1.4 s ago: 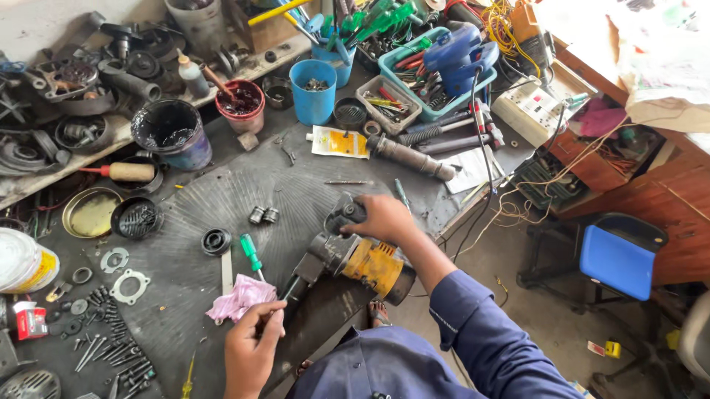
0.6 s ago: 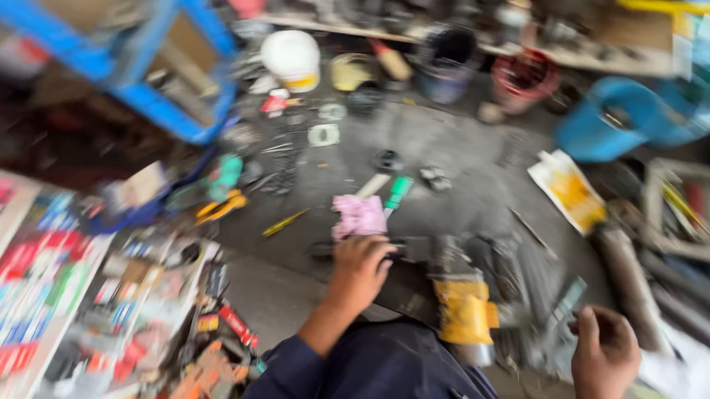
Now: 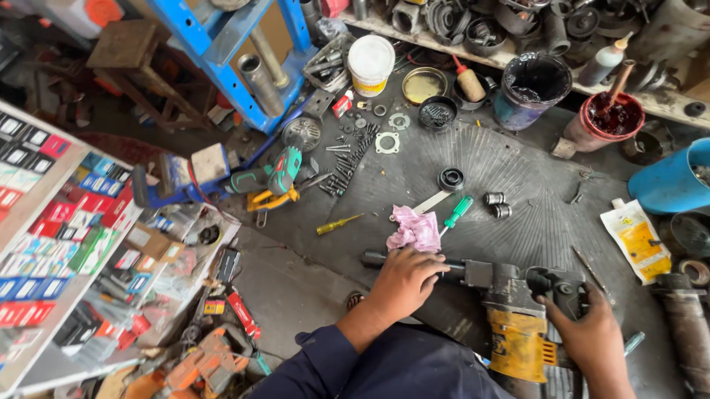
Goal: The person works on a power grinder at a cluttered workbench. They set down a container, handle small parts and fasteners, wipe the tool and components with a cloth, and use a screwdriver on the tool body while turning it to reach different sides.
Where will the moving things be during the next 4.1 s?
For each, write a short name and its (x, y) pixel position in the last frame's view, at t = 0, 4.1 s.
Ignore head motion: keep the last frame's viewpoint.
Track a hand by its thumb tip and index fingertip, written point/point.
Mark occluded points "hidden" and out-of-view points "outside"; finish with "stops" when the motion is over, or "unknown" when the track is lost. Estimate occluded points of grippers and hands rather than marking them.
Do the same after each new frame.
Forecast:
left hand: (435, 280)/(445, 268) (298, 195)/(289, 143)
right hand: (542, 302)/(588, 286) (528, 290)/(576, 300)

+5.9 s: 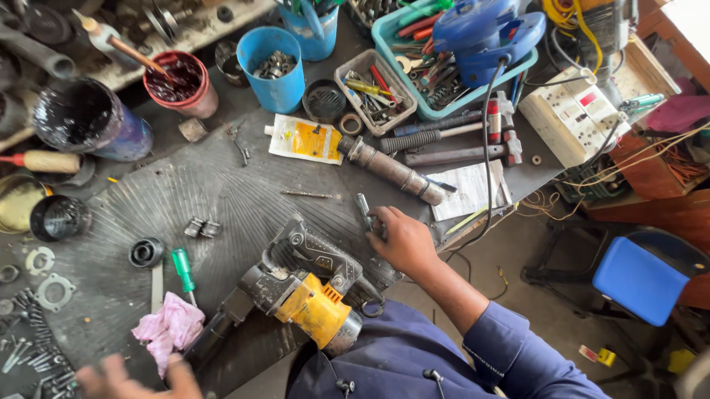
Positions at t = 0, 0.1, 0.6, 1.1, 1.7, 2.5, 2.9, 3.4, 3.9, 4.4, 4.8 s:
yellow and black power tool: (283, 288) (283, 288) (285, 291) (283, 282) (283, 282) (283, 282) (283, 282) (283, 282) (283, 282) (291, 277) (295, 272)
blue toothbrush: (439, 184) (439, 184) (439, 184) (439, 184) (442, 183) (374, 310) outside (274, 359) outside outside (19, 205)
left hand: (176, 345)/(120, 339) (211, 336)/(167, 323) (304, 327)/(299, 304) (411, 249)/(408, 233) (440, 180)/(435, 169) (393, 328)/(384, 322) outside (247, 393)/(241, 381) outside outside (17, 224)/(18, 216)
right hand: (369, 238)/(371, 217) (377, 231)/(377, 219) (393, 277)/(393, 266) (492, 184)/(495, 171) (466, 191)/(465, 177) (458, 307)/(455, 291) outside/(355, 391) (328, 341)/(321, 326) (301, 331)/(301, 295) (302, 313)/(314, 283) (306, 308)/(317, 283)

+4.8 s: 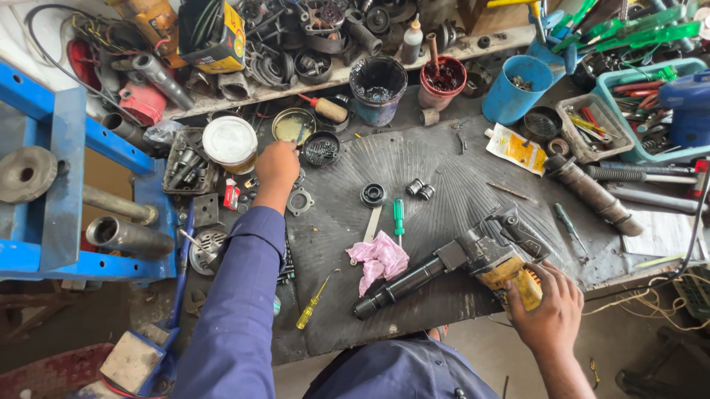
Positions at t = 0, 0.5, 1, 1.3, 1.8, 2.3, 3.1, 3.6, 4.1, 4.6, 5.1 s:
blue toothbrush: (300, 135) (304, 137) (283, 138) (338, 188) (441, 281) (466, 278) (473, 274) (486, 251) (471, 267) (457, 265) (448, 240)
left hand: (298, 147)/(297, 142) (303, 148)/(301, 153) (284, 155)/(282, 146) (357, 230)/(354, 225) (431, 317)/(438, 291) (461, 311)/(458, 283) (480, 323)/(469, 291) (484, 301)/(482, 266) (473, 306)/(465, 268) (464, 308)/(451, 271) (426, 243)/(425, 244)
right hand: (511, 284)/(532, 264) (512, 283)/(531, 264) (512, 286)/(532, 267) (506, 296)/(533, 265) (507, 290)/(512, 245) (506, 291)/(514, 241) stops

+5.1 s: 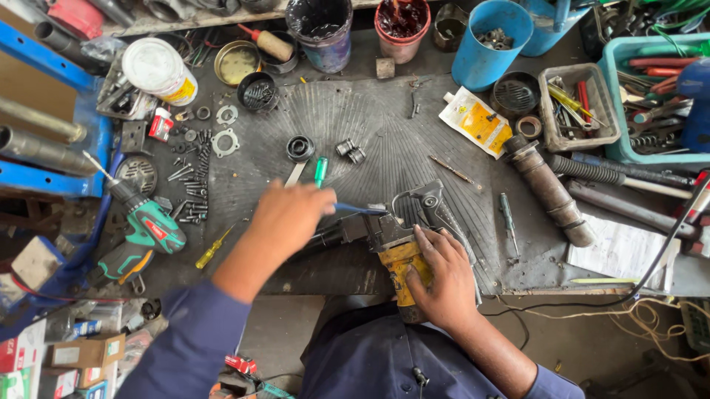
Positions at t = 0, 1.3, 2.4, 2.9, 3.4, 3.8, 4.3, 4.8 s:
yellow and black power tool: (390, 234) (394, 250) (404, 278) (403, 280) (407, 282) (404, 281) (401, 283) (409, 291)
blue toothbrush: (351, 208) (339, 142) (341, 287) (375, 284) (378, 287) (365, 272) (357, 278) (378, 263)
left hand: (324, 207)/(325, 208) (309, 157)/(317, 145) (302, 285)/(319, 275) (364, 266)/(356, 257) (376, 279)/(367, 263) (350, 254)/(340, 239) (350, 261)/(341, 253) (371, 252)/(363, 237)
right hand: (411, 270)/(417, 225) (417, 223)/(437, 214) (434, 314)/(438, 296) (432, 313)/(439, 298) (429, 316)/(438, 303) (431, 315)/(439, 299) (431, 321)/(436, 302) (439, 327)/(438, 308)

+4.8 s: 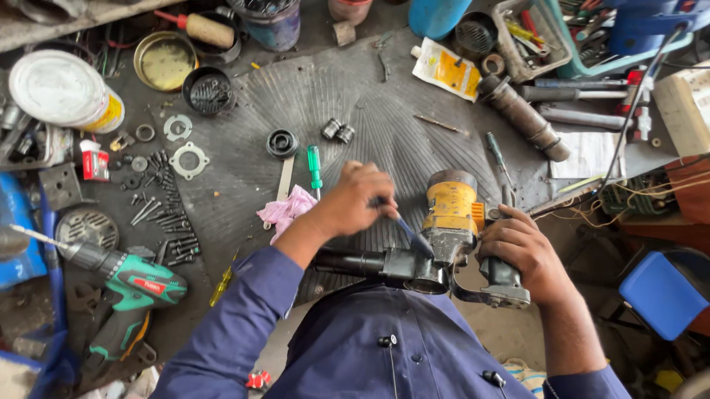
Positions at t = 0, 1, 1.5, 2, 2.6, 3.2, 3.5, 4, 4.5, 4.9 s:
blue toothbrush: (408, 231) (406, 235) (401, 258) (383, 236) (418, 220) (391, 256) (411, 251) (422, 225) (204, 108) (136, 52)
left hand: (397, 222)/(384, 211) (395, 216)/(384, 207) (387, 232)/(375, 227) (371, 220)/(357, 217) (412, 207)/(392, 200) (381, 233)/(368, 224) (401, 226)/(383, 217) (422, 216)/(405, 207) (198, 118)/(196, 110) (132, 54)/(128, 55)

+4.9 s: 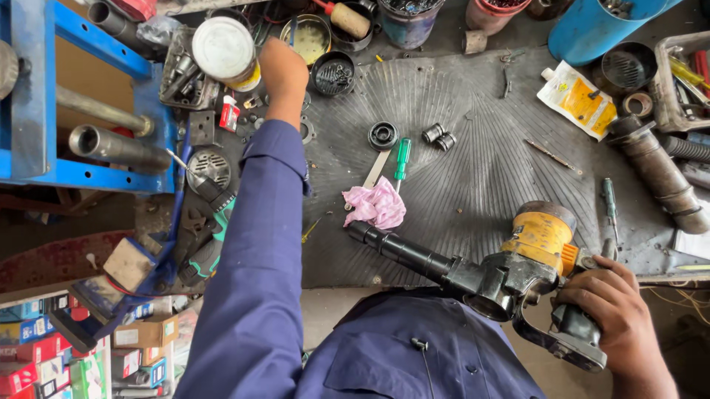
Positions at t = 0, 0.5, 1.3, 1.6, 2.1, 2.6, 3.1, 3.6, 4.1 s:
yellow and black power tool: (517, 275) (519, 274) (536, 264) (539, 262) (541, 262) (541, 261) (535, 263) stops
blue toothbrush: (293, 33) (304, 60) (554, 269) (571, 272) (553, 269) (567, 286) (539, 261) (521, 246) (554, 245)
left hand: (289, 34)/(286, 34) (301, 52)/(304, 55) (519, 256)/(535, 243) (542, 267)/(543, 256) (514, 266)/(518, 259) (539, 265)/(531, 266) (522, 230)/(515, 234) (506, 235)/(499, 235) (549, 237)/(537, 240)
right hand: (559, 313)/(561, 295) (561, 315)/(559, 295) (572, 299)/(573, 281) (571, 296)/(574, 279) (568, 290)/(576, 272) (567, 295)/(574, 275) (566, 295)/(570, 275) (566, 294)/(569, 277) (567, 282)/(577, 261)

